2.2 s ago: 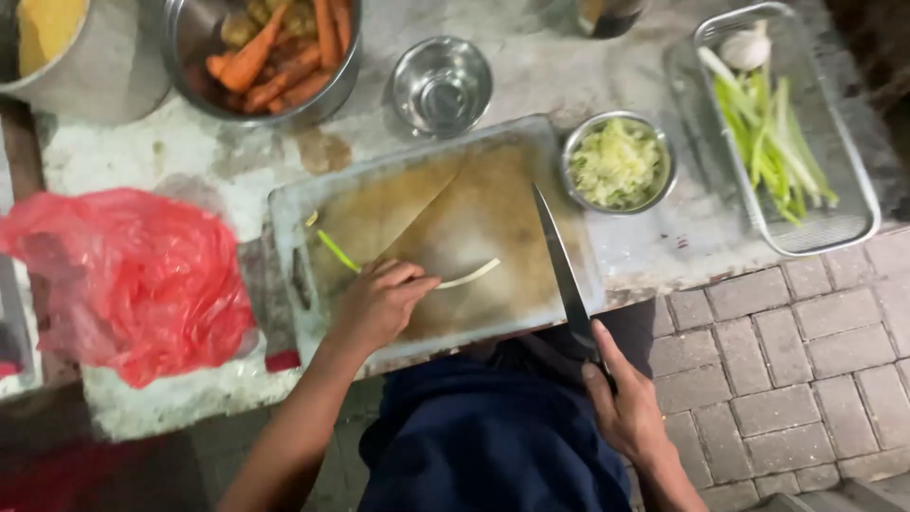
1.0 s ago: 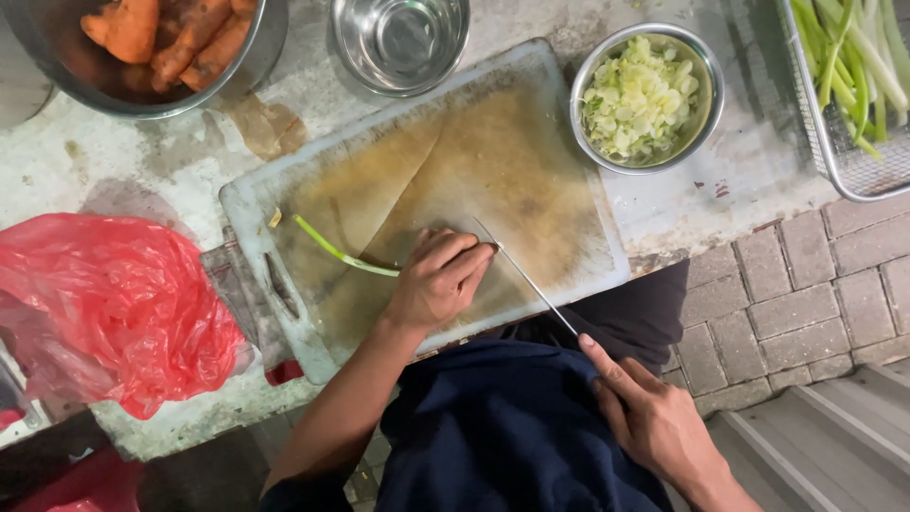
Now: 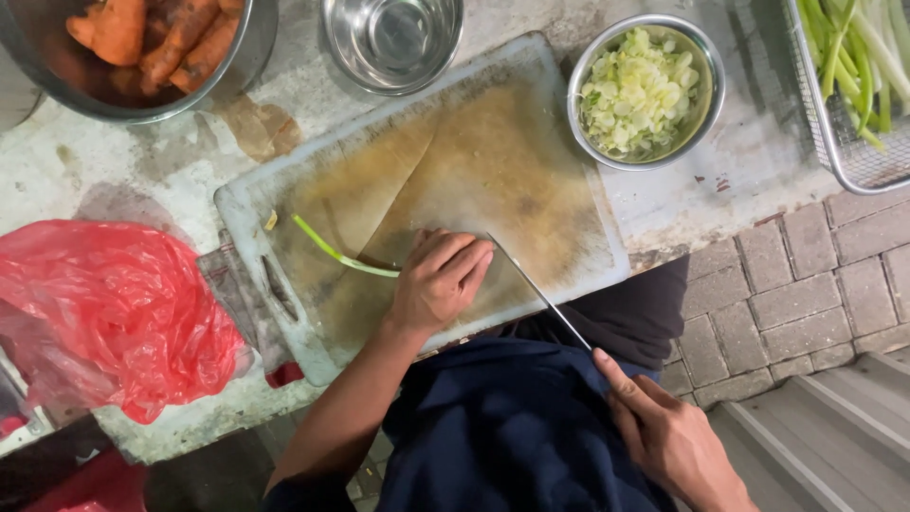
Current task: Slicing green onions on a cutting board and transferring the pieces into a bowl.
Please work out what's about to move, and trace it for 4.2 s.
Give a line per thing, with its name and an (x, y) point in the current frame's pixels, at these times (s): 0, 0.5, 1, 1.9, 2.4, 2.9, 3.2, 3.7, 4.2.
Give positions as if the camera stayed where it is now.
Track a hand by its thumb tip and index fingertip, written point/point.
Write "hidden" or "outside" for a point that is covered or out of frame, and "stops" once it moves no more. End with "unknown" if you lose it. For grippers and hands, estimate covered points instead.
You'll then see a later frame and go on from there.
kitchen knife: (550, 304) (550, 309) (538, 293) (532, 288) (557, 308) (544, 307) (535, 295) (545, 309) (529, 292)
right hand: (615, 404)/(602, 353) (614, 406)/(599, 356) (603, 388)/(583, 337) (596, 383)/(577, 329) (623, 412)/(609, 359) (609, 403)/(590, 351) (601, 388)/(583, 334) (612, 403)/(595, 352) (593, 384)/(572, 331)

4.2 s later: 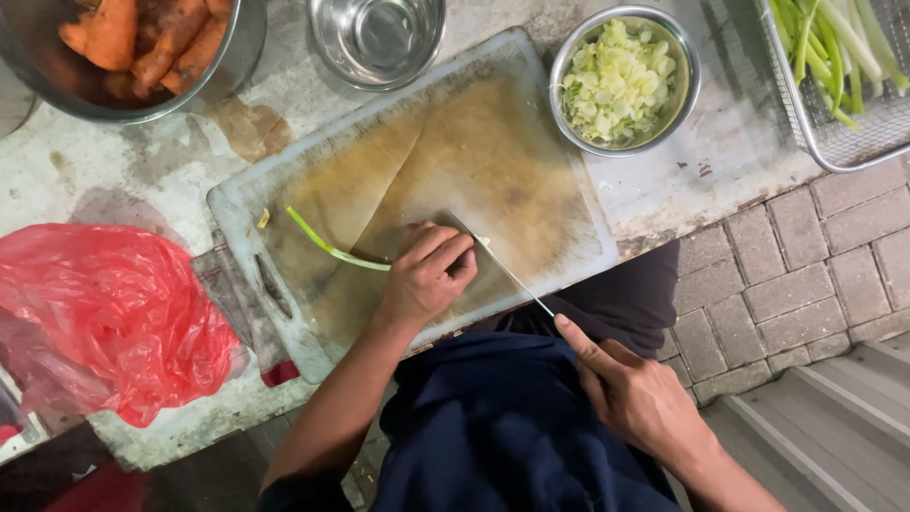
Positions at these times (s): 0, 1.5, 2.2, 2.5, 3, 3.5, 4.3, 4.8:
kitchen knife: (520, 282) (731, 253) (618, 298) (584, 317) (654, 293) (677, 283) (546, 282) (542, 289)
single green onion stalk: (374, 265) (315, 311) (315, 311) (315, 311) (315, 311) (315, 311) (388, 286) (404, 255)
left hand: (463, 240)/(469, 246) (652, 164)/(668, 109) (493, 217)/(500, 194) (511, 235)/(504, 237) (593, 146)/(585, 156) (462, 190)/(453, 181) (487, 244)/(490, 245) (482, 237)/(489, 241)
right hand: (586, 370)/(563, 318) (758, 352)/(753, 316) (666, 377)/(659, 331) (630, 383)/(613, 339) (679, 378)/(680, 326) (684, 378)/(685, 327) (599, 372)/(584, 321) (605, 377)/(585, 333)

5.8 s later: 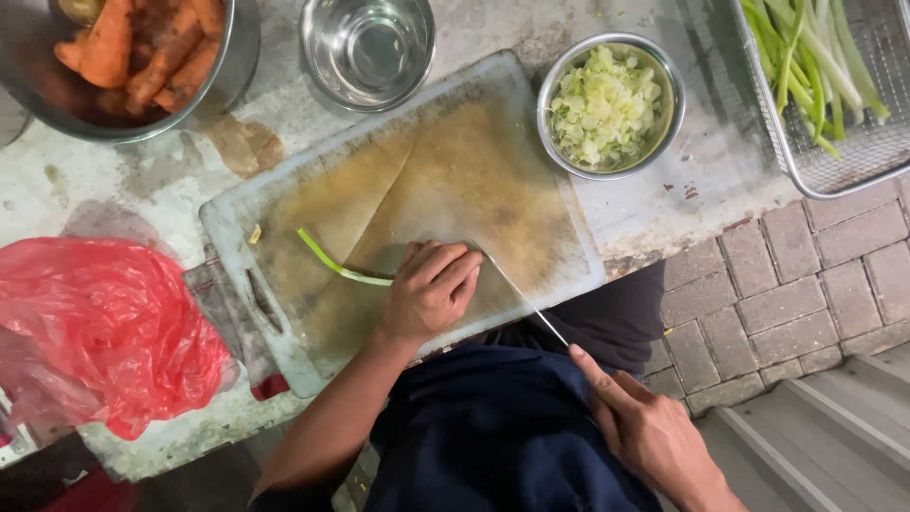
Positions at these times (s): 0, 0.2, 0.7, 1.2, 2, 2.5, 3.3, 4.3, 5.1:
kitchen knife: (535, 309) (534, 309) (532, 312) (535, 313) (531, 312) (531, 308) (525, 304) (535, 287) (514, 302)
right hand: (595, 404)/(578, 351) (597, 404)/(578, 354) (594, 404)/(575, 357) (599, 406)/(578, 353) (593, 400)/(572, 351) (593, 398)/(574, 346) (592, 394)/(567, 344) (596, 383)/(575, 330) (573, 390)/(554, 335)

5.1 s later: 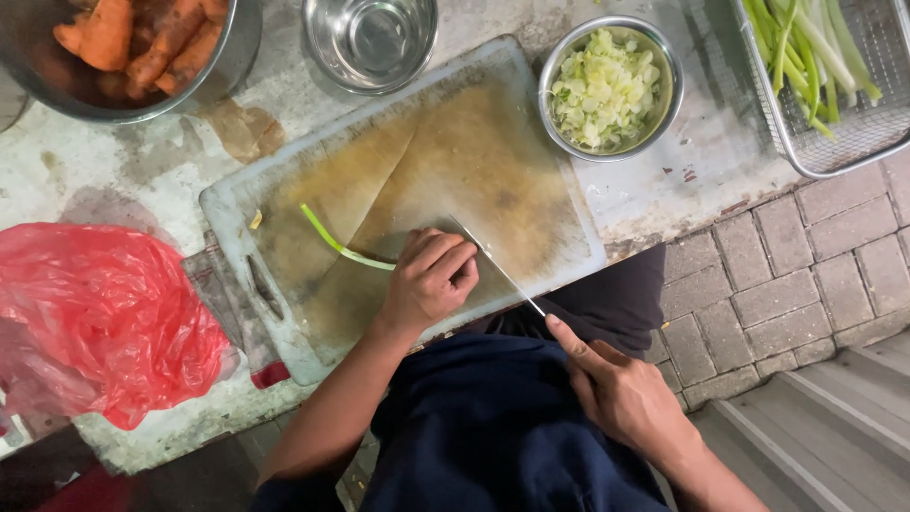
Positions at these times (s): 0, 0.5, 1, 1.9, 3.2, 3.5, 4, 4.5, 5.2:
kitchen knife: (516, 286) (536, 269) (526, 292) (546, 265) (521, 266) (515, 284) (508, 277) (543, 271) (503, 270)
right hand: (575, 371)/(556, 317) (597, 361)/(576, 309) (590, 378)/(571, 328) (604, 358)/(583, 307) (582, 358)/(558, 308) (580, 369)/(556, 318) (572, 364)/(550, 310) (604, 365)/(580, 310) (569, 357)/(545, 305)

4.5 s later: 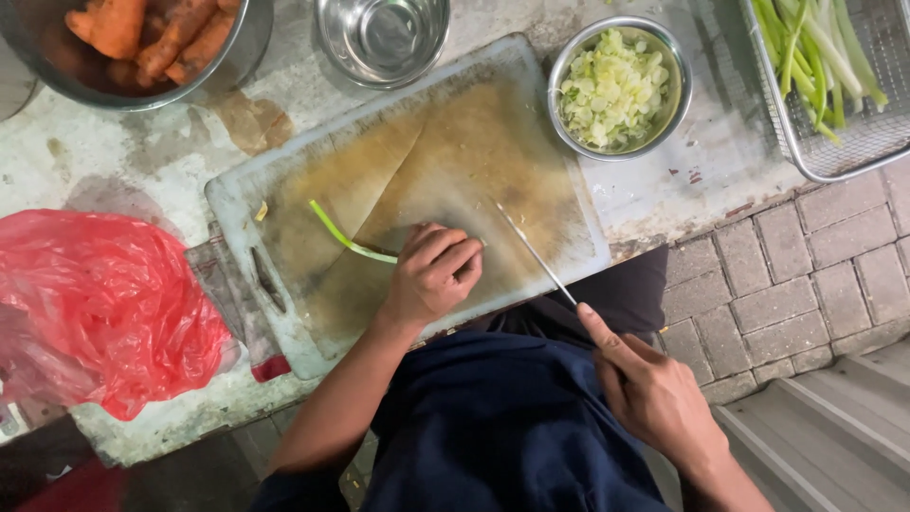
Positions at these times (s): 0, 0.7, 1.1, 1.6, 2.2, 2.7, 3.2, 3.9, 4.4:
kitchen knife: (547, 269) (508, 267) (545, 253) (522, 284) (513, 274) (536, 250) (559, 269) (569, 263) (572, 263)
single green onion stalk: (384, 257) (384, 255) (383, 257) (383, 258) (382, 257) (347, 259) (351, 278) stops
left hand: (463, 240)/(473, 255) (464, 240)/(470, 252) (469, 248)/(476, 251) (463, 241)/(471, 249) (461, 242)/(470, 252) (436, 251)/(442, 257) (472, 211)/(496, 193) (502, 217)/(515, 217) (522, 225)/(524, 223)
right hand: (607, 364)/(584, 308) (571, 355)/(549, 302) (600, 349)/(582, 290) (585, 372)/(564, 318) (575, 364)/(554, 311) (597, 338)/(573, 283) (602, 338)/(576, 295) (615, 322)/(580, 288) (612, 320)/(580, 287)

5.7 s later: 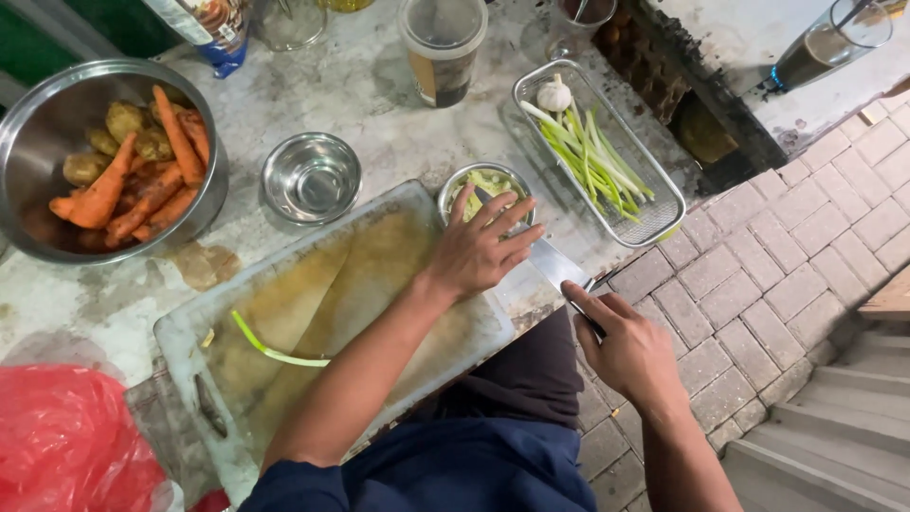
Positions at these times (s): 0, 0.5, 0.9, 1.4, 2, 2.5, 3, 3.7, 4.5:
kitchen knife: (557, 266) (574, 278) (621, 308) (490, 346) (432, 358) (453, 387) (457, 391) (431, 362) (457, 388)
single green onion stalk: (289, 358) (289, 358) (289, 358) (289, 358) (301, 350) (319, 329) (319, 320) (319, 333) (322, 330)
left hand: (528, 244)/(543, 225) (510, 227)/(513, 205) (488, 198)/(488, 185) (379, 316)/(376, 324) (388, 337)/(386, 346) (386, 333)/(393, 333) stops
right hand: (578, 323)/(566, 287) (615, 339)/(601, 310) (651, 385)/(645, 349) (523, 412)/(514, 366) (488, 424)/(465, 379) (515, 453)/(490, 409) (519, 458)/(494, 413) (490, 425)/(461, 377) (528, 459)/(498, 412)

